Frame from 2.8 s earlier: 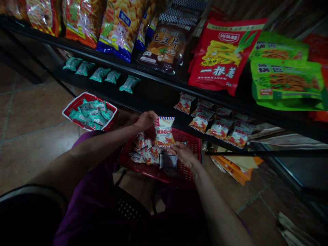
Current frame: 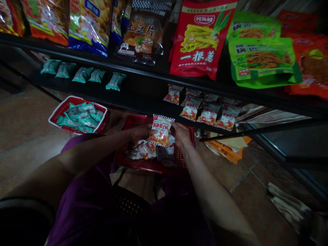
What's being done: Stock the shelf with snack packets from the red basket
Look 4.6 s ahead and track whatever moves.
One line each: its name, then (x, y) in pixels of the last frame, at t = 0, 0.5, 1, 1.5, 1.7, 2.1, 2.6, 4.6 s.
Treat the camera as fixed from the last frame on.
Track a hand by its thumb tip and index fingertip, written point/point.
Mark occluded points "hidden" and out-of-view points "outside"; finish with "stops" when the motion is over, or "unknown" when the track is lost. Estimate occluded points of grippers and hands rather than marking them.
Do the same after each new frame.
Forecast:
small white and orange snack packet: (161, 131) (156, 122) (156, 124) (154, 121) (156, 122) (155, 122) (154, 120) (150, 122)
left hand: (159, 132)/(161, 132) (157, 125)/(157, 124) unknown
right hand: (171, 120)/(173, 124) (160, 130)/(160, 127) (160, 128)/(161, 128) (155, 132)/(158, 133) (153, 132)/(157, 133) (153, 132)/(160, 135) (154, 132)/(158, 134) (152, 137)/(153, 122)

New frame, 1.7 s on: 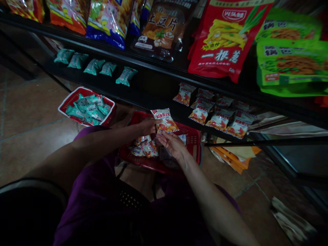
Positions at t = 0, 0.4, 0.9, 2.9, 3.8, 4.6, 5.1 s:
small white and orange snack packet: (165, 122) (165, 121) (164, 120) (159, 121) (168, 134) (171, 136) (172, 134)
right hand: (161, 131)/(165, 133) (162, 131)/(168, 135) (162, 131)/(165, 133) (160, 137)/(163, 121) (179, 124)/(179, 124) (180, 123)/(180, 122) (184, 121)/(183, 122)

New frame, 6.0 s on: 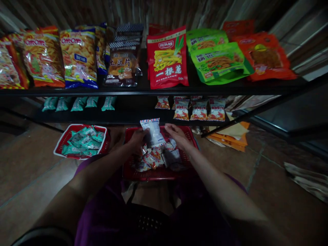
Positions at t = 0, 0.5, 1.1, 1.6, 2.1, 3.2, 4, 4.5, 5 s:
small white and orange snack packet: (153, 133) (154, 130) (163, 151) (155, 158) (156, 155) (167, 146) (163, 151) (161, 150) (166, 151)
left hand: (151, 129)/(150, 131) (150, 126)/(149, 128) (155, 150)/(155, 148) (156, 167)/(152, 155) (160, 168)/(158, 156) (166, 167)/(163, 167) (166, 174)/(163, 165) (164, 174)/(161, 167) (139, 157)/(139, 154)
right hand: (165, 126)/(165, 125) (163, 137)/(163, 132) (175, 170)/(178, 164) (174, 176)/(175, 168) (177, 173)/(174, 161) (189, 133)/(191, 136) (175, 148)/(174, 145) (168, 159)/(168, 144) (171, 165)/(170, 144)

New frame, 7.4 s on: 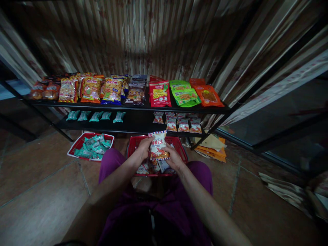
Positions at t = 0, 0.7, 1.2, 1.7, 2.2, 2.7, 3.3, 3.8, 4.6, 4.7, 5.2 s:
small white and orange snack packet: (158, 146) (159, 149) (161, 149) (160, 150) (155, 142) (156, 132) (159, 122) stops
left hand: (156, 137)/(155, 139) (159, 141)/(156, 141) (161, 149)/(160, 148) (161, 150)/(160, 149) (157, 142)/(154, 143) (157, 132)/(155, 133) (160, 123)/(158, 124) (160, 123)/(158, 123) (158, 124)/(156, 122) (158, 124)/(156, 122) (158, 124)/(153, 122)
right hand: (162, 149)/(159, 142) (164, 141)/(164, 142) (167, 140)/(164, 143) (166, 140)/(164, 142) (162, 142)/(161, 141) (158, 136)/(160, 132) (161, 128)/(163, 123) stops

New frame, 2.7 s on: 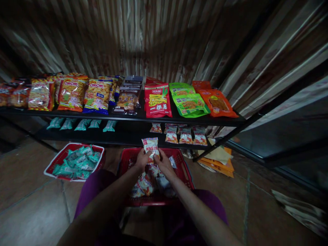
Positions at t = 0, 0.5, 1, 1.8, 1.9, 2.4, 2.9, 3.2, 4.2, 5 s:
small white and orange snack packet: (151, 149) (156, 134) stops
left hand: (153, 150)/(151, 150) (157, 135)/(154, 135) (157, 133)/(155, 132) (155, 134)/(153, 131) (155, 134)/(153, 131) (155, 134)/(150, 131) (155, 133)/(152, 130) (155, 133)/(152, 131) (150, 139)/(149, 136) unknown
right hand: (155, 155)/(156, 148) (158, 140)/(160, 134) (158, 139)/(160, 132) (159, 139)/(160, 132) (159, 140)/(160, 132) (159, 138)/(161, 132) (159, 137)/(162, 130) (159, 137)/(160, 130) (167, 131)/(166, 129) (161, 187)/(156, 185)

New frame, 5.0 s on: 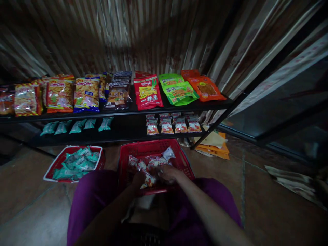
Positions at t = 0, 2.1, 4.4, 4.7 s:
small white and orange snack packet: hidden (148, 143) (148, 136) (146, 136)
right hand: (160, 174)/(155, 173) (151, 144)/(150, 138) (151, 144)/(156, 145) (149, 144)/(153, 146)

